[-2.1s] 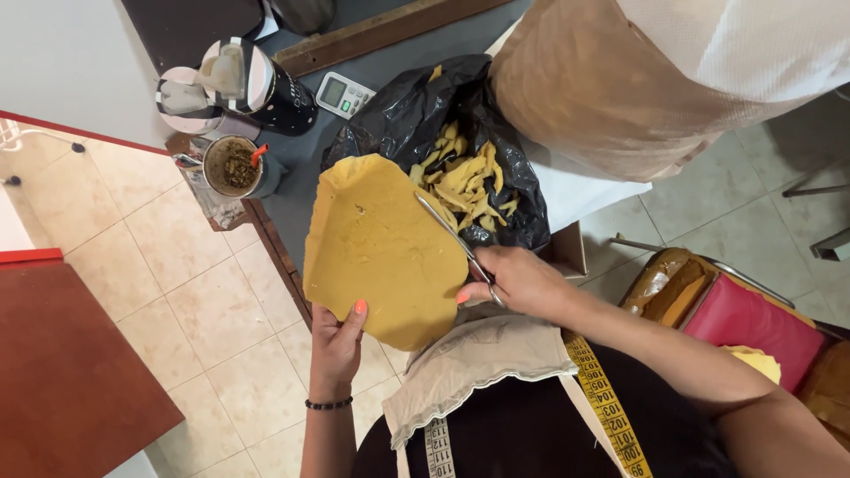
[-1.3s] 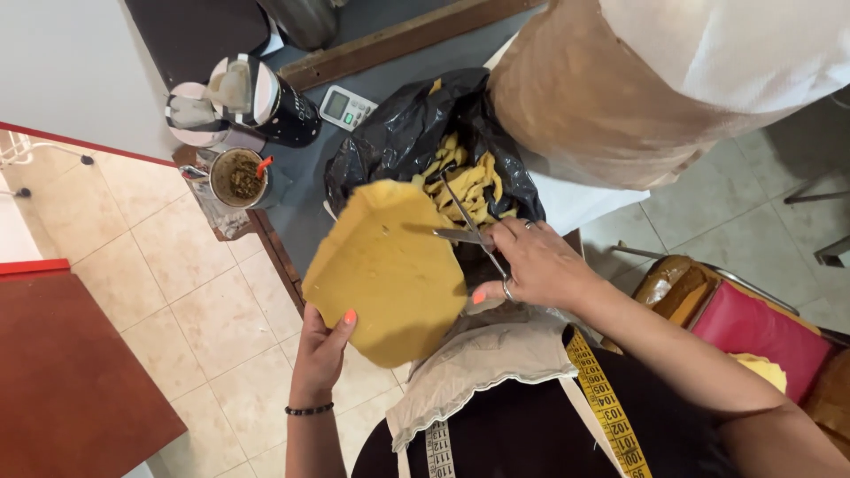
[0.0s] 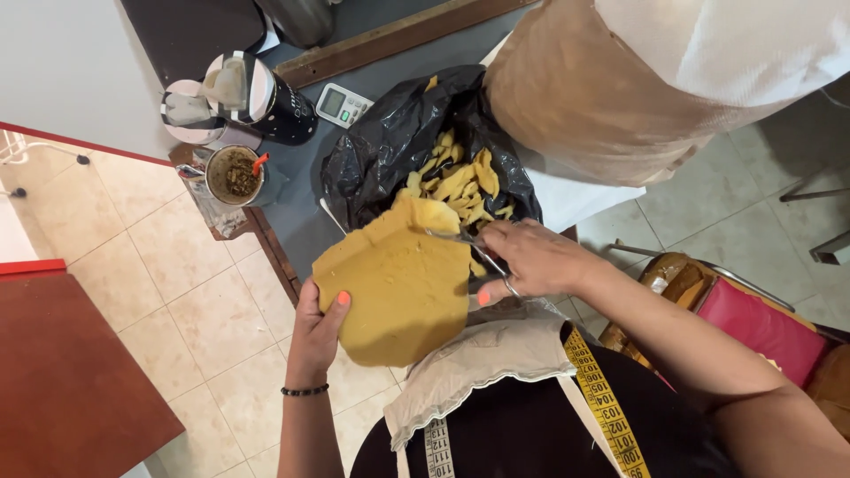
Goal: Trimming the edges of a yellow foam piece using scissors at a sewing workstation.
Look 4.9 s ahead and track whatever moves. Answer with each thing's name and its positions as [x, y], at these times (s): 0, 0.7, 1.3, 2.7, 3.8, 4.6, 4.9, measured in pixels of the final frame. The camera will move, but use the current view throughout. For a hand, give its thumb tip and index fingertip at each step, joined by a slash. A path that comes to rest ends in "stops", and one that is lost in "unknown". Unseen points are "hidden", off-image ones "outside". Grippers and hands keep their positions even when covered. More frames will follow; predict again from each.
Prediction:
large yellow foam piece: [394, 281] [368, 275] [362, 265] [404, 263] [398, 267] [394, 265] [403, 266]
metal scissors: [475, 242] [472, 239] [455, 242] [468, 239] [461, 232] [446, 247] [454, 244]
left hand: [339, 290]/[335, 264] [322, 279]/[316, 257] [317, 260]/[315, 236] [413, 229]/[403, 200] [406, 233]/[390, 205] [383, 222]/[369, 201] [392, 220]/[376, 194]
right hand: [474, 299]/[488, 253] [475, 294]/[494, 251] [450, 285]/[478, 270] [468, 281]/[491, 263] [475, 277]/[495, 257] [448, 305]/[470, 259] [451, 284]/[476, 268]

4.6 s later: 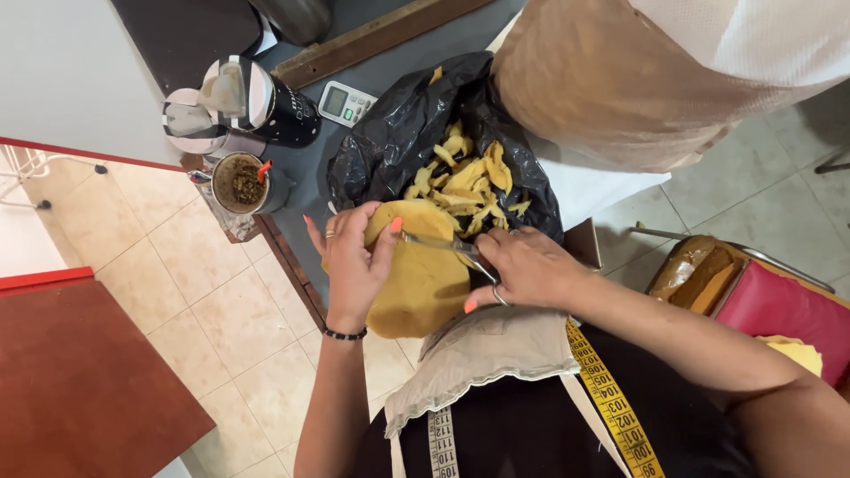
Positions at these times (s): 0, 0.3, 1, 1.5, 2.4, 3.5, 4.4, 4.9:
large yellow foam piece: [409, 270] [418, 270] [420, 274] [415, 272] [417, 277] [422, 276] [434, 283] [415, 276]
metal scissors: [462, 248] [470, 244] [468, 233] [477, 239] [479, 233] [485, 228] [467, 235] [477, 214]
left hand: [396, 226]/[381, 204] [405, 224]/[387, 197] [416, 229]/[415, 204] [403, 219]/[398, 199] [415, 229]/[410, 201] [420, 236]/[408, 205] [438, 243]/[431, 230] [391, 242]/[386, 228]
right hand: [466, 308]/[488, 259] [469, 286]/[494, 267] [468, 289]/[488, 236] [485, 296]/[503, 241] [485, 287]/[506, 250] [489, 278]/[508, 239] [474, 283]/[494, 242] [481, 263]/[499, 244]

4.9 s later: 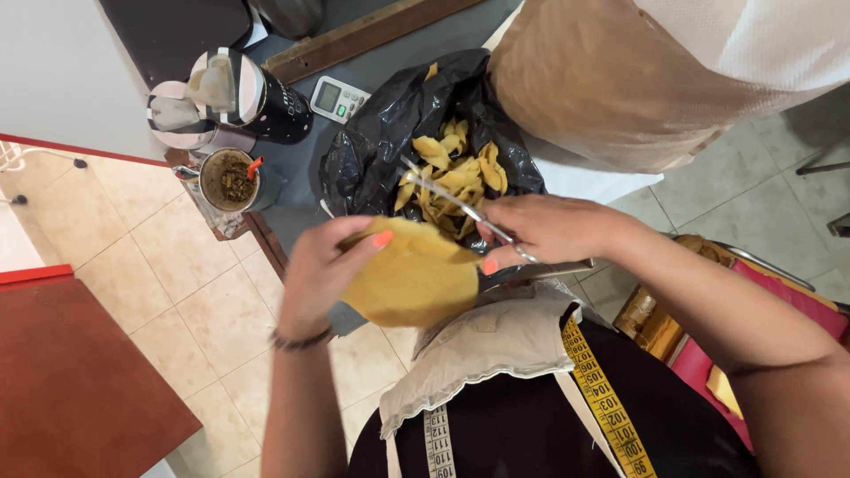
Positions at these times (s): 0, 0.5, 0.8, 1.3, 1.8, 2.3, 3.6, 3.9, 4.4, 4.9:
large yellow foam piece: [409, 275] [391, 224] [402, 231] [377, 253] [377, 252] [378, 256] [388, 271] [381, 276] [395, 274] [395, 273]
metal scissors: [471, 212] [480, 185] [482, 186] [484, 186] [491, 259] [477, 245] [477, 253] [486, 243] [467, 245] [474, 250]
left hand: [384, 240]/[379, 226] [449, 291]/[453, 280] [377, 282]/[344, 262] [353, 292]/[351, 249] [359, 285]/[345, 250] [364, 285]/[347, 256] [377, 297]/[352, 269] [372, 304]/[345, 273] [392, 304]/[362, 267] [384, 302]/[356, 265]
right hand: [476, 262]/[493, 242] [452, 230]/[458, 221] [464, 235]/[464, 216] [471, 242]/[469, 216] [493, 312]/[503, 274] [473, 288]/[498, 277] [470, 293]/[497, 283] [483, 294]/[503, 271] [462, 294]/[486, 258] [470, 289]/[496, 279]

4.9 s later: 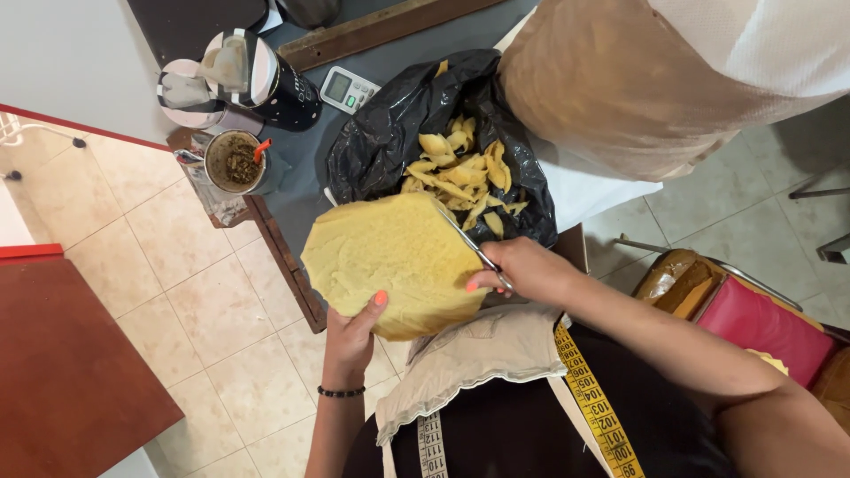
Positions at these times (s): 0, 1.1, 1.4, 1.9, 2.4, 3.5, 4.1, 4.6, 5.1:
large yellow foam piece: [393, 264] [359, 261] [377, 248] [401, 216] [399, 252] [378, 260] [382, 247] [384, 245] [381, 251]
metal scissors: [473, 246] [476, 233] [497, 195] [503, 203] [480, 233] [478, 238] [478, 224] stops
left hand: [381, 292]/[355, 254] [348, 293]/[324, 254] [352, 290]/[340, 279] [372, 280]/[340, 240] [349, 269]/[327, 231] [327, 264]/[322, 244] [334, 251]/[326, 231] stops
right hand: [467, 284]/[493, 276] [483, 279]/[501, 271] [510, 242]/[486, 237] [466, 258]/[463, 235] [469, 290]/[490, 246] [474, 289]/[497, 282] [476, 277]/[500, 269] stops

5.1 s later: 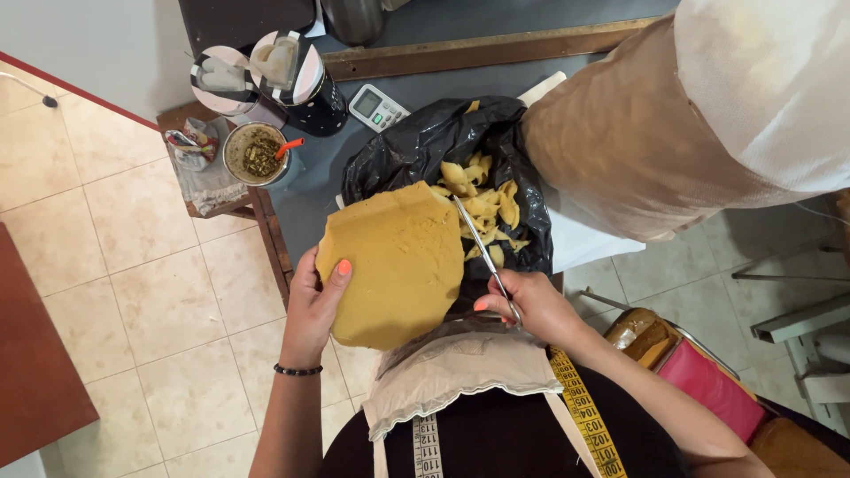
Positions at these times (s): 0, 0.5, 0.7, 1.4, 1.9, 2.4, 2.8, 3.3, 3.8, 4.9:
large yellow foam piece: [392, 264] [395, 268] [416, 277] [417, 270] [419, 278] [412, 271] [419, 294] [419, 290] [419, 295] [423, 267]
metal scissors: [485, 255] [487, 261] [482, 263] [486, 255] [477, 270] [484, 260] [472, 262] [470, 279] [452, 272] [461, 263]
left hand: [346, 258]/[340, 238] [344, 260]/[342, 239] [368, 267]/[360, 241] [361, 259]/[355, 238] [373, 272]/[368, 246] [358, 264]/[350, 238] [375, 276]/[374, 258] [378, 265]/[371, 242] [415, 260]/[411, 237] [456, 228]/[458, 222]
right hand: [476, 302]/[500, 305] [472, 314]/[494, 289] [466, 315]/[490, 275] [473, 300]/[494, 300] [457, 309]/[486, 287] [475, 305]/[496, 297] [461, 320]/[491, 269] [460, 324]/[485, 310] [447, 328]/[474, 293] [446, 302]/[482, 282]

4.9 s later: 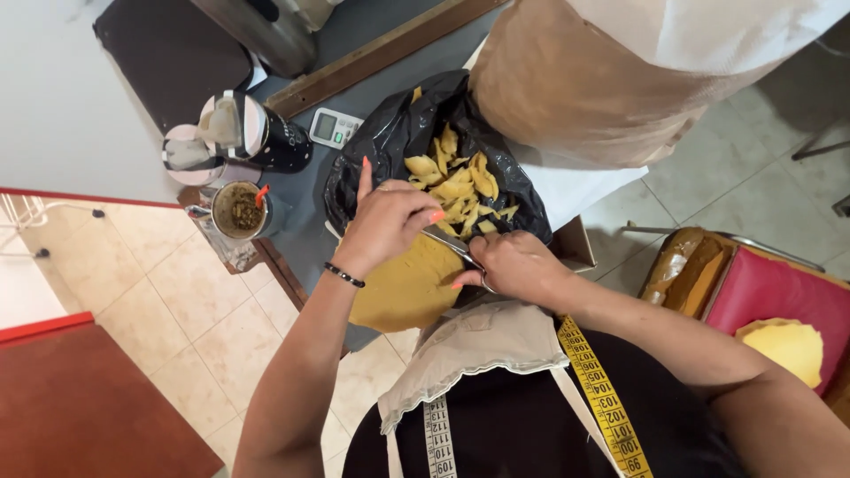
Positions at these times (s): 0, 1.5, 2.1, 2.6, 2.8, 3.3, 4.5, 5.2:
large yellow foam piece: [405, 281] [405, 281] [405, 281] [405, 281] [405, 281] [384, 280] [389, 283] [407, 289]
metal scissors: [460, 248] [480, 255] [477, 251] [504, 229] [533, 226] [481, 234] [492, 244] [474, 261]
left hand: [439, 218]/[440, 211] [431, 222]/[420, 217] [423, 235]/[423, 229] [396, 203]/[386, 187] [361, 283]/[324, 265] [389, 295]/[358, 283] [353, 293]/[350, 284] [374, 290]/[368, 287]
right hand: [456, 290]/[487, 260] [479, 298]/[485, 284] [475, 288]/[500, 282] [508, 281]/[502, 264] [517, 276]/[520, 246] [485, 283]/[488, 252] [494, 297]/[511, 273] [481, 307]/[503, 287]

